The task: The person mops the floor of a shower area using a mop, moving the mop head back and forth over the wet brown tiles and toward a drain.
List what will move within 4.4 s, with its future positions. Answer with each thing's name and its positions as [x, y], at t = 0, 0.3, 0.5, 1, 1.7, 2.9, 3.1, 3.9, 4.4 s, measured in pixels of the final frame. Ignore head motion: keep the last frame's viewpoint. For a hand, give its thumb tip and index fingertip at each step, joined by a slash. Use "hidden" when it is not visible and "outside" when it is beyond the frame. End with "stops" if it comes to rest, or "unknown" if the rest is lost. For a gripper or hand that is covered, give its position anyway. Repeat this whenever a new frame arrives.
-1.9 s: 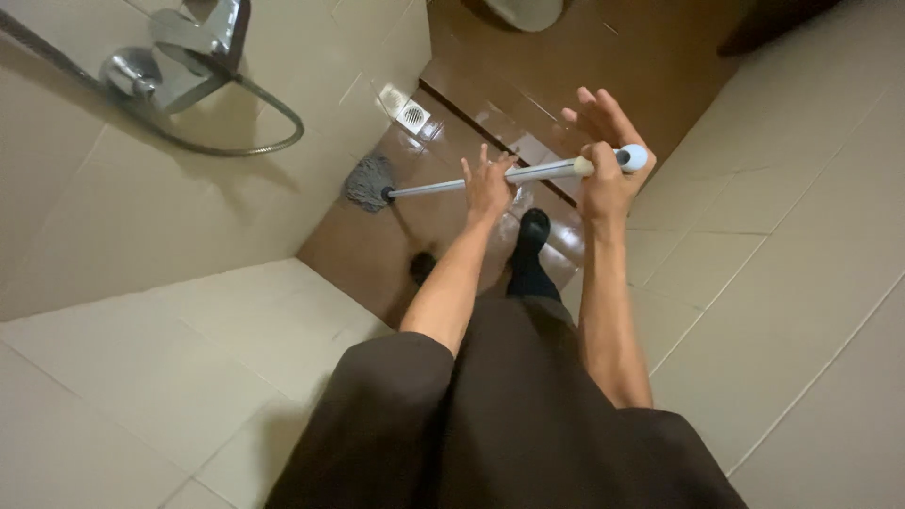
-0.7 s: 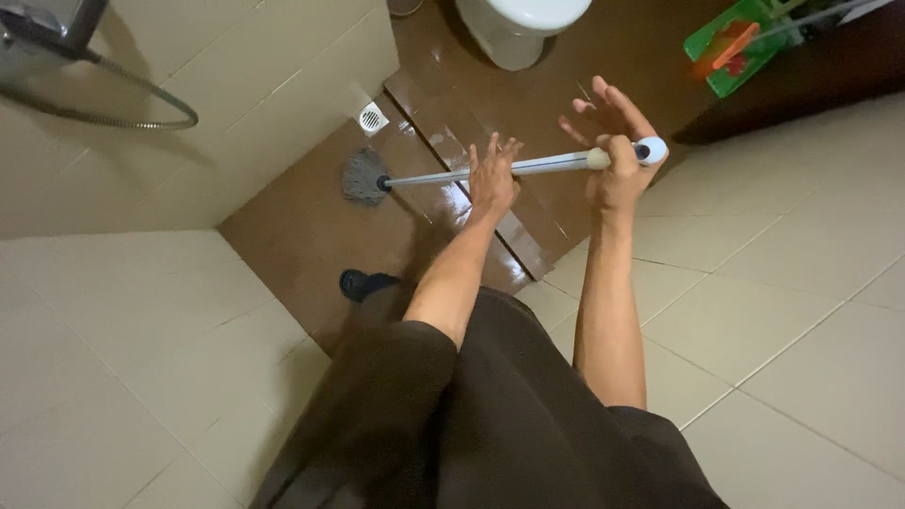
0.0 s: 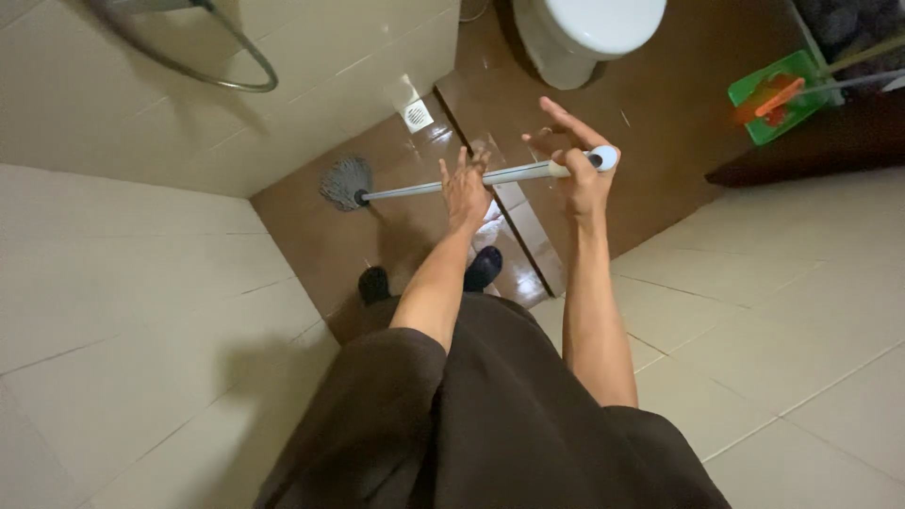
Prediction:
string mop with light blue handle: [437, 187] [394, 196] [371, 199] [376, 189] [492, 177] [658, 217] [663, 209] [647, 151] [643, 159]
left hand: [485, 188]/[488, 153] [445, 190]/[453, 154] [428, 195]/[432, 159] [434, 200]/[439, 165] [530, 204]/[540, 173] [664, 250]/[691, 245] [666, 255]/[691, 236] [642, 205]/[667, 194] [635, 217]/[659, 209]
right hand: [565, 159]/[547, 114] [511, 161]/[494, 120] [479, 162]/[459, 126] [466, 168]/[468, 124] [631, 187]/[635, 148] [838, 284]/[857, 257] [841, 271]/[865, 243] [817, 202]/[841, 176] [806, 214]/[836, 192]

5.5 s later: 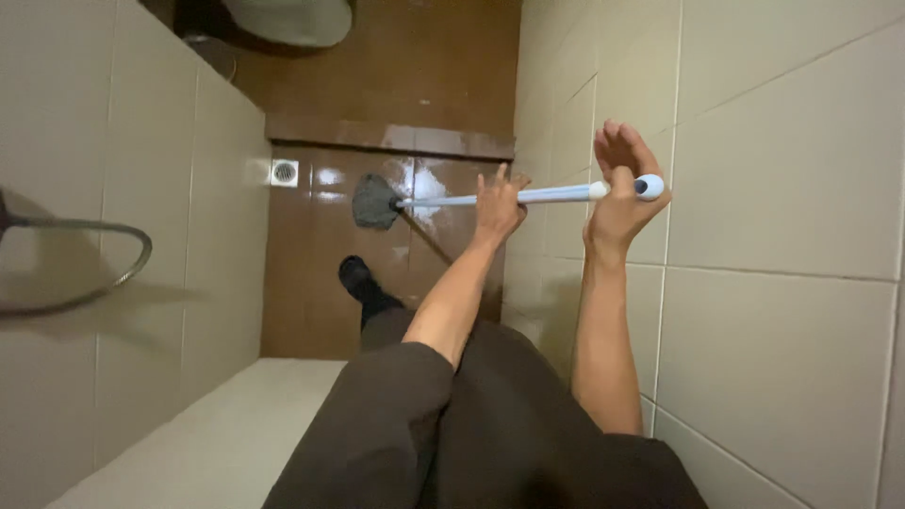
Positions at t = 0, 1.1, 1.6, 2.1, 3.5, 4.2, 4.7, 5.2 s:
string mop with light blue handle: [465, 201] [393, 209] [359, 208] [381, 207] [427, 219] [374, 209] [362, 204] [380, 211]
left hand: [515, 202]/[528, 178] [445, 206]/[457, 184] [417, 210]/[429, 181] [438, 209]/[445, 180] [476, 218]/[491, 191] [435, 215]/[443, 178] [427, 211]/[431, 172] [444, 216]/[460, 180]
right hand: [620, 167]/[624, 125] [526, 167]/[526, 129] [476, 164]/[473, 120] [510, 180]/[518, 136] [559, 192]/[563, 154] [494, 182]/[494, 145] [472, 175]/[473, 134] [499, 183]/[495, 146]

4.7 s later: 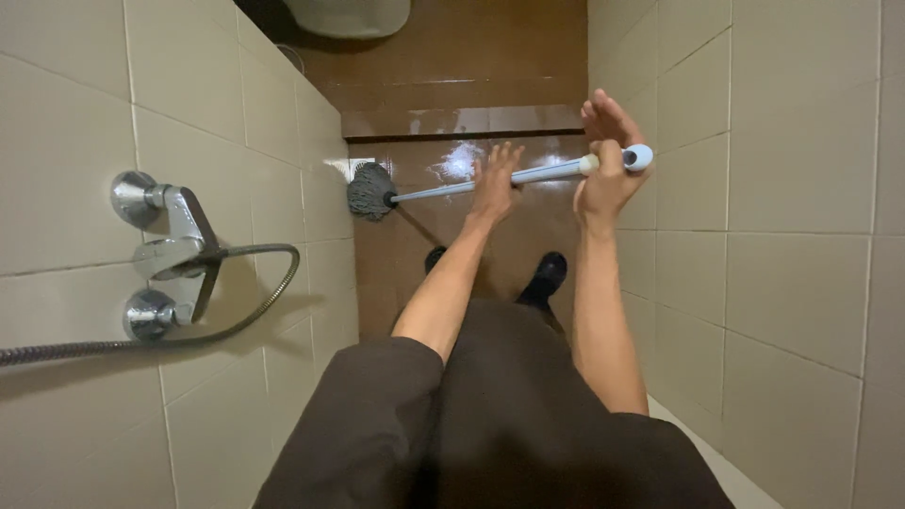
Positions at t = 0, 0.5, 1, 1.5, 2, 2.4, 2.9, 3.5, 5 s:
string mop with light blue handle: [462, 187] [481, 192] [537, 194] [535, 193] [493, 175] [458, 161] [429, 151] [446, 160] [565, 188]
left hand: [514, 190]/[518, 150] [534, 195]/[549, 156] [592, 188]/[598, 155] [565, 190]/[588, 162] [532, 180]/[546, 147] [511, 168]/[521, 131] [496, 152]/[498, 116] [492, 165]/[512, 126] [609, 186]/[633, 153]
right hand: [603, 146]/[605, 102] [632, 153]/[629, 113] [702, 157]/[698, 119] [696, 172]/[694, 139] [642, 144]/[636, 114] [603, 108]/[593, 80] [563, 87]/[552, 58] [580, 102]/[570, 77] [759, 144]/[757, 115]

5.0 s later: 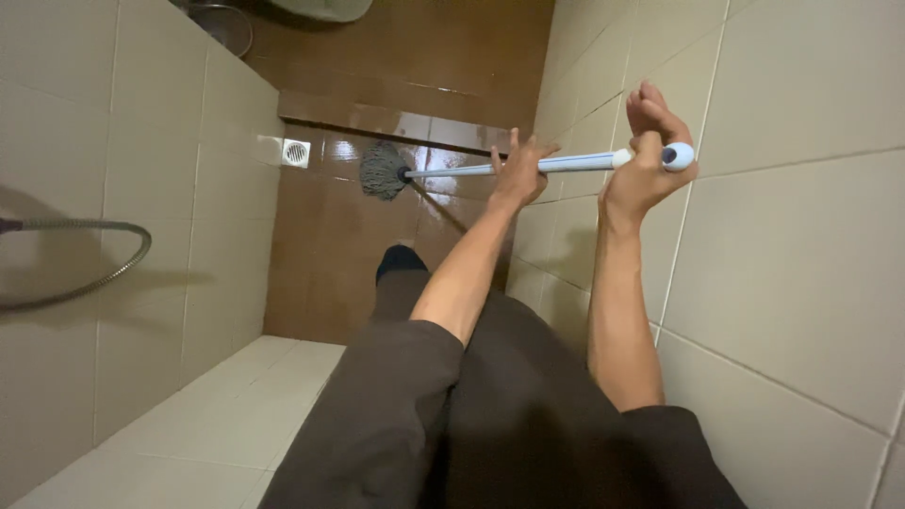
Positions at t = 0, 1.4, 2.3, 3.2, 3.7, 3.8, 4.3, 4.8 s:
string mop with light blue handle: [479, 170] [419, 107] [389, 61] [478, 154] [477, 185] [466, 190] [415, 187] [351, 185]
left hand: [532, 177]/[557, 146] [475, 131]/[491, 104] [444, 100]/[478, 75] [533, 171]/[559, 153] [526, 196]/[549, 174] [516, 201]/[537, 176] [473, 196]/[490, 165] [418, 194]/[432, 164]
right hand: [646, 136]/[644, 105] [565, 74]/[559, 47] [532, 16]/outside [643, 138]/[643, 107] [636, 169]/[630, 145] [625, 172]/[618, 149] [550, 158]/[541, 133] [469, 159]/[454, 133]

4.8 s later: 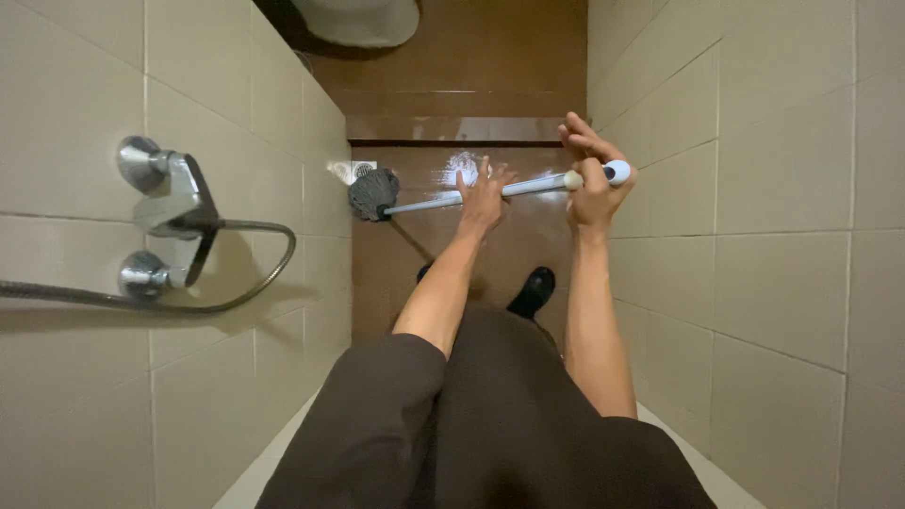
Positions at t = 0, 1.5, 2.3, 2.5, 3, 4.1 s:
string mop with light blue handle: [451, 199] [542, 207] [538, 208] [523, 203] [468, 191] [484, 162]
left hand: [501, 203]/[514, 174] [582, 208]/[603, 182] [588, 214]/[599, 187] [567, 203]/[583, 183] [515, 193]/[523, 161] [528, 177]/[551, 142]
right hand: [585, 164]/[572, 140] [705, 177]/[695, 151] [699, 191]/[695, 166] [678, 184]/[674, 161] [589, 169]/[593, 140] [640, 137]/[657, 107]

